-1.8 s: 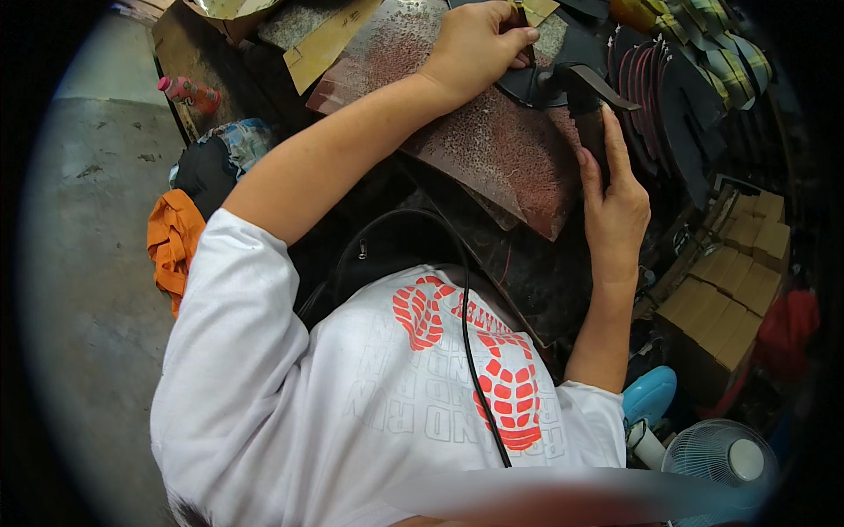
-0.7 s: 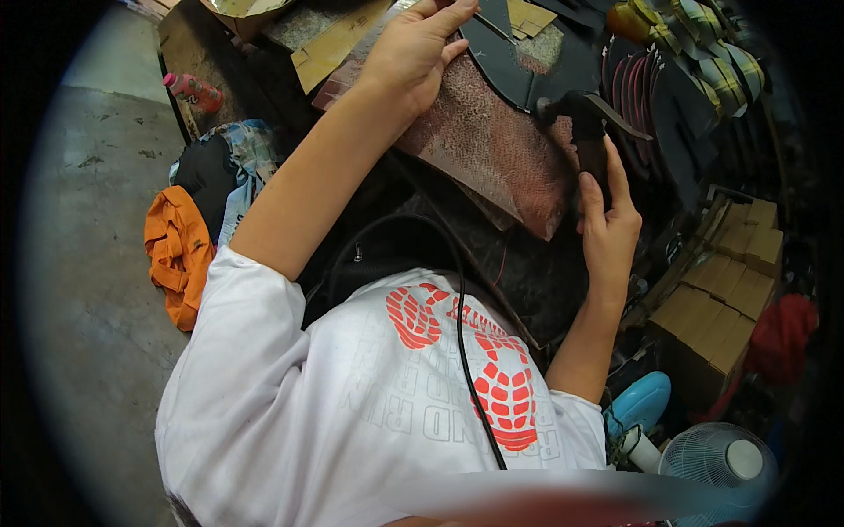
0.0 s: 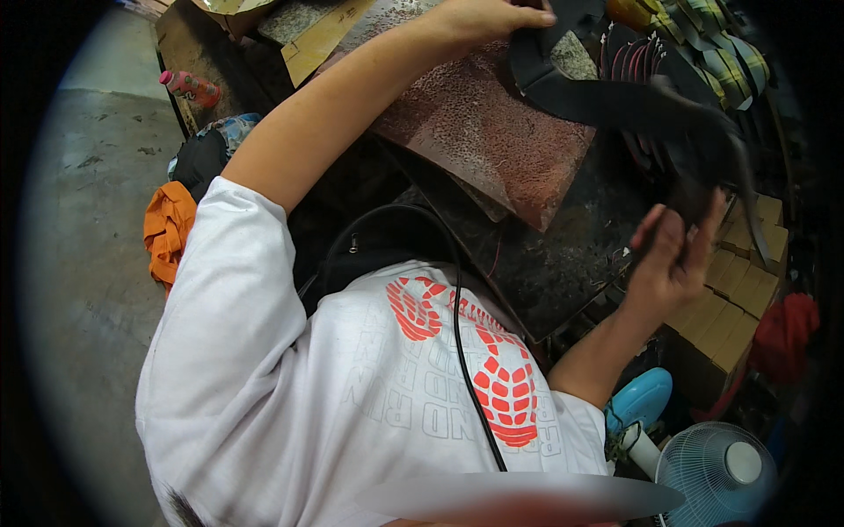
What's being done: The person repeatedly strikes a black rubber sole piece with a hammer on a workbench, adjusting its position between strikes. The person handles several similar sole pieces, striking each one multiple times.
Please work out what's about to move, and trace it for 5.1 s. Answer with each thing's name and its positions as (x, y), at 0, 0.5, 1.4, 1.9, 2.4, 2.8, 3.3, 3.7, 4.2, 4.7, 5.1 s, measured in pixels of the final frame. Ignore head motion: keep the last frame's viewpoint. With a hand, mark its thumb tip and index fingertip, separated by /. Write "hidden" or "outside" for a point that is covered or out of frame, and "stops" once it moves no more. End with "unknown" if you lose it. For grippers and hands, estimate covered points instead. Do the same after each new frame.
hammer with dark handle: (696, 178) (607, 136) (608, 134) (743, 210) (605, 136) (606, 137) (707, 212) (605, 135) (618, 148) (612, 135) (608, 135)
small metal punch tool: (543, 16) (542, 25) (535, 42) (559, 50) (543, 37) (539, 40) (584, 67) (530, 27) (555, 40) (554, 27) (538, 37)
black U-shaped rubber piece: (554, 90) (536, 80) (533, 87) (549, 95) (538, 91) (538, 92) (569, 99) (533, 82) (580, 80) (542, 71) (539, 85)
left hand: (560, 13)/(563, 18) (544, 33)/(540, 38) (538, 42)/(535, 44) (561, 60)/(560, 46) (552, 49)/(546, 41) (541, 43)/(534, 48) (570, 76)/(568, 67) (533, 17)/(540, 18) (586, 50)/(586, 50) (559, 40)/(557, 45) (543, 42)/(541, 46)
right hand: (668, 212)/(713, 186) (597, 172)/(625, 140) (599, 170)/(623, 139) (731, 207)/(724, 176) (597, 176)/(625, 139) (597, 179)/(627, 144) (702, 215)/(722, 180) (597, 172)/(626, 136) (609, 185)/(640, 155) (608, 171)/(640, 137) (599, 170)/(626, 136)

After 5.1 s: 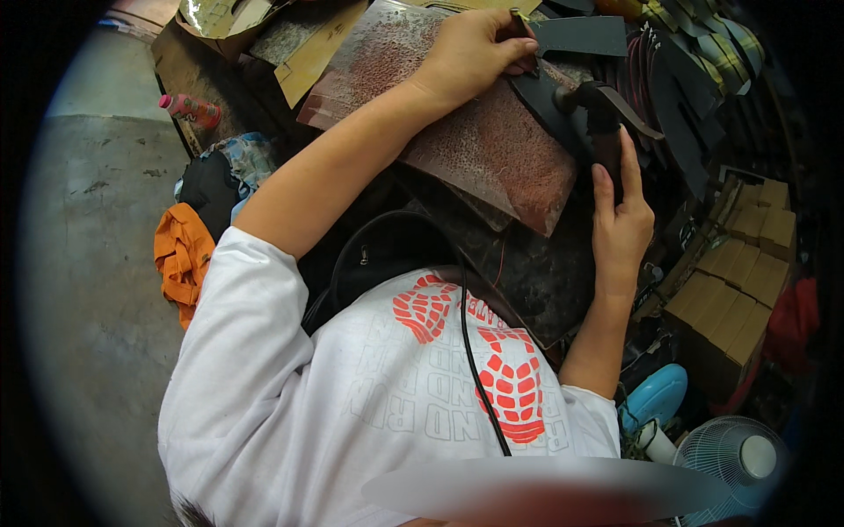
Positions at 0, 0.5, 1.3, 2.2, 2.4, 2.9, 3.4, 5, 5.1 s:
hammer with dark handle: (603, 130) (602, 126) (609, 131) (616, 141) (609, 139) (780, 301) (612, 139) (776, 295) (777, 312)
small metal punch tool: (525, 37) (526, 38) (521, 35) (542, 37) (530, 34) (545, 38) (536, 38) (560, 48) (566, 52)
black U-shaped rubber piece: (530, 86) (531, 87) (530, 86) (542, 92) (534, 89) (549, 98) (539, 93) (552, 106) (557, 107)
left hand: (530, 42)/(528, 46) (528, 44)/(524, 42) (525, 31)/(523, 40) (543, 43)/(539, 40) (533, 32)/(531, 45) (549, 44)/(542, 42) (547, 39)/(542, 40) (561, 59)/(554, 53) (567, 63)/(562, 54)
right hand: (596, 167)/(621, 130) (602, 162)/(627, 124) (605, 170)/(632, 132) (612, 176)/(640, 140) (605, 179)/(634, 140) (785, 298)/(790, 231) (605, 182)/(633, 142) (793, 270)/(771, 199) (818, 306)/(790, 215)

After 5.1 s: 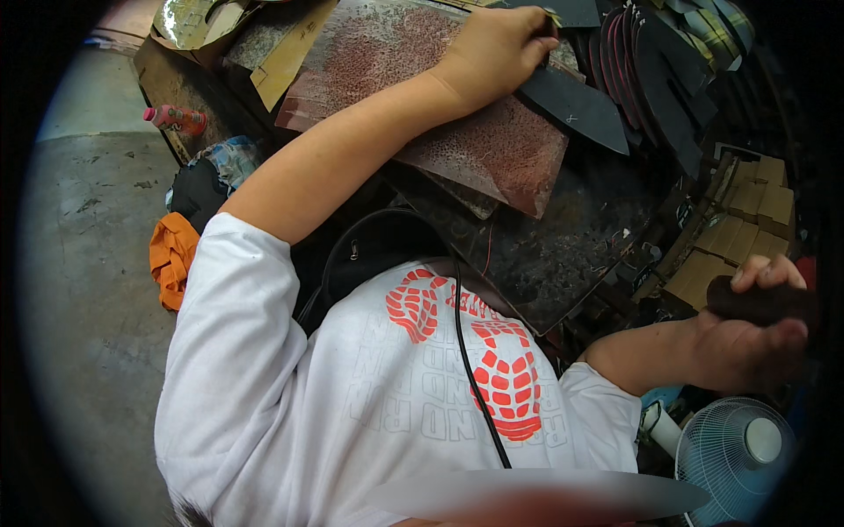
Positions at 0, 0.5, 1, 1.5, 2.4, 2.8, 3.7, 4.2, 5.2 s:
hammer with dark handle: (778, 306) (609, 125) (768, 203) (610, 133) (775, 286) (603, 137) (597, 125) (597, 125) (623, 124)
small metal punch tool: (550, 30) (534, 20) (554, 29) (556, 31) (594, 49) (507, 17) (508, 1) (524, 16) (544, 19)
black U-shaped rubber piece: (543, 87) (535, 79) (543, 87) (548, 88) (573, 99) (518, 64) (517, 48) (520, 68) (543, 81)
left hand: (552, 41)/(546, 32) (540, 20)/(532, 28) (557, 38)/(547, 32) (564, 37)/(556, 27) (581, 58)/(586, 49) outside/(522, 1) outside (531, 18)/(527, 23) (544, 30)/(541, 18)
right hand: (821, 304)/(792, 202) (603, 167)/(632, 129) (753, 232)/(764, 192) (599, 184)/(626, 144) (783, 288)/(774, 193) (594, 181)/(626, 143) (589, 171)/(619, 130) (585, 171)/(615, 132) (608, 162)/(639, 126)

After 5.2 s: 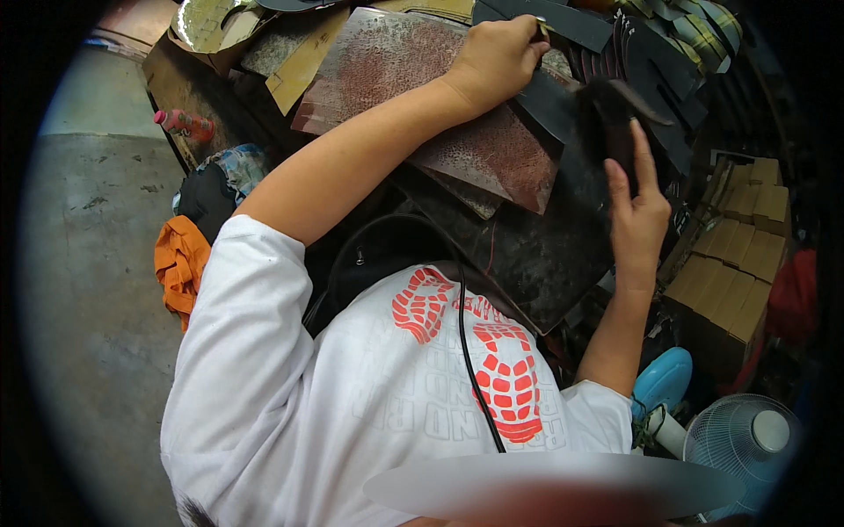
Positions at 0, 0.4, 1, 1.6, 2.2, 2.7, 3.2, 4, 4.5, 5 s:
hammer with dark handle: (617, 132) (603, 133) (628, 123) (665, 132) (605, 131) (606, 133) (776, 305) (606, 140) (632, 144) (655, 141)
small metal punch tool: (541, 36) (531, 37) (568, 51) (545, 41) (538, 41) (541, 44) (567, 47) (532, 31) (550, 45) (590, 71)
black U-shaped rubber piece: (541, 95) (530, 94) (552, 109) (539, 99) (538, 102) (538, 104) (551, 109) (531, 91) (542, 104) (558, 117)
left hand: (540, 46)/(538, 35) (533, 38)/(526, 42) (561, 60)/(559, 48) (549, 45)/(538, 49) (550, 47)/(547, 46) (545, 46)/(535, 52) (566, 59)/(564, 49) (540, 24)/(543, 36) (550, 50)/(541, 56) (575, 82)/(574, 74)
right hand: (604, 169)/(632, 133) (598, 175)/(623, 138) (613, 168)/(639, 132) (660, 192)/(676, 157) (600, 173)/(627, 135) (597, 171)/(622, 134) (792, 299)/(790, 235) (601, 179)/(627, 142) (627, 184)/(652, 147) (641, 172)/(671, 137)

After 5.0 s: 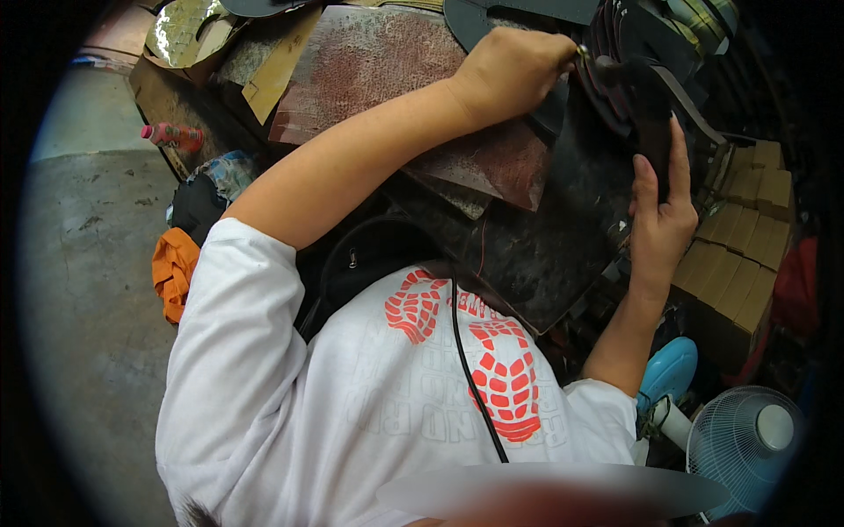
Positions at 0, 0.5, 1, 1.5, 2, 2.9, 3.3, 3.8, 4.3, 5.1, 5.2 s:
hammer with dark handle: (651, 128) (609, 133) (787, 358) (772, 251) (631, 128) (603, 139) (780, 317) (783, 299) (581, 173) (579, 202) (579, 202)
small metal punch tool: (579, 55) (543, 34) (546, 35) (581, 52) (549, 24) (547, 36) (585, 50) (587, 66) outside outside outside
black U-shaped rubber piece: (547, 105) (532, 96) (537, 96) (475, 25) (532, 94) (535, 100) (473, 27) (470, 19) (524, 73) outside hidden
left hand: (564, 67)/(562, 59) (546, 38)/(540, 43) (551, 43)/(546, 40) (570, 66)/(568, 57) (551, 33)/(538, 29) (545, 42)/(541, 43) (572, 66)/(573, 54) (572, 74)/(572, 65) outside/(522, 5) outside (502, 9)/outside
right hand: (637, 161)/(668, 122) (600, 181)/(623, 141) unknown

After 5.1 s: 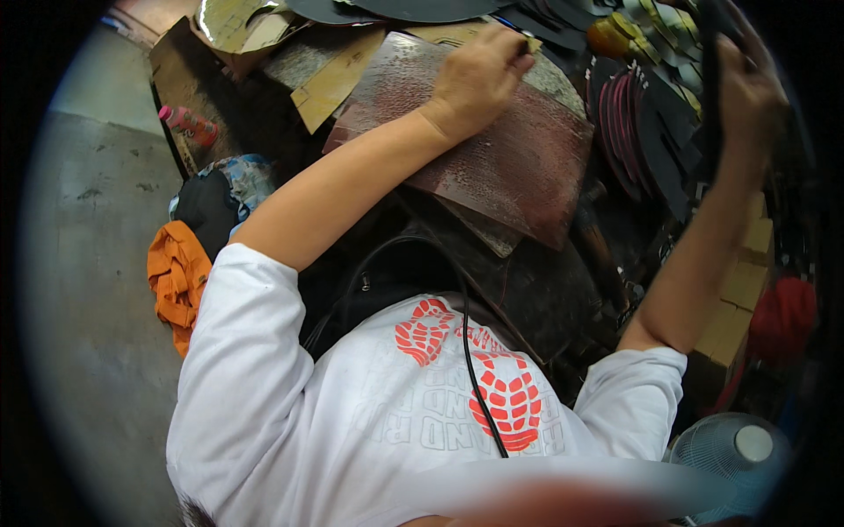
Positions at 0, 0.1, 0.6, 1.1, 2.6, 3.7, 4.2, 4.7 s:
hammer with dark handle: (593, 240) (593, 240) (593, 240) (593, 240) (593, 240) (593, 240) (637, 237) (580, 157)
small metal punch tool: (530, 46) (538, 56) (559, 79) hidden (498, 58) (472, 55) (500, 100) (498, 72)
black U-shaped rubber piece: (429, 7) (429, 7) (429, 7) outside (576, 148) (559, 154) (564, 159) (529, 148)
left hand: (530, 58)/(518, 48) (539, 70)/(530, 59) (552, 95)/(546, 81) (529, 78)/(529, 68) (501, 50)/(495, 58) (474, 40)/(473, 47) (512, 98)/(501, 90) (507, 76)/(505, 73)
right hand: (723, 42)/(732, 26) (733, 53)/(745, 44) (627, 45)/(634, 29) (410, 24)/outside (625, 140)/(626, 111) (577, 248)/(598, 220) (627, 256)/(640, 232) (577, 189)/(592, 163)

